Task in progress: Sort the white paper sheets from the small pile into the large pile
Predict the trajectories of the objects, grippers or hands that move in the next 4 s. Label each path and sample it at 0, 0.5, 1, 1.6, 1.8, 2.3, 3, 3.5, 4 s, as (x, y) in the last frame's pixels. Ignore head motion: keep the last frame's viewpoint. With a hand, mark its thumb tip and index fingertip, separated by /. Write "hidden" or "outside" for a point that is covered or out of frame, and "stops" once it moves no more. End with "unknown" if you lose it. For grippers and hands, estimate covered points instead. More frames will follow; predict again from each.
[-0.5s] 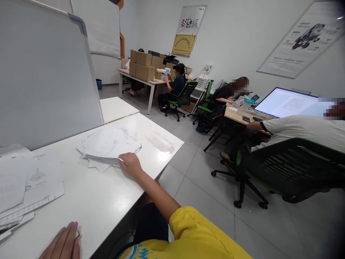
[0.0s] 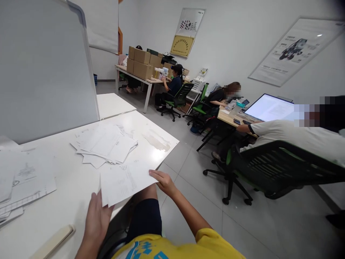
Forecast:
white printed paper sheets: (127, 181) (124, 192) (116, 191) (103, 220) (108, 217) (108, 213) (106, 218) (109, 215) (102, 223)
left hand: (99, 191)/(109, 180) (102, 197)/(96, 193) (100, 204)/(97, 201) (72, 239)/(72, 215) (76, 239)/(77, 215) (62, 247)/(78, 218) (74, 241)/(75, 216) (75, 238)/(77, 212) (75, 240)/(72, 216)
right hand: (154, 179)/(148, 173) (146, 173)/(148, 160) (138, 174)/(136, 169) (131, 197)/(130, 196) (136, 195)/(133, 194) (136, 193)/(133, 191) (134, 194)/(131, 193) (136, 192)/(132, 190) unknown

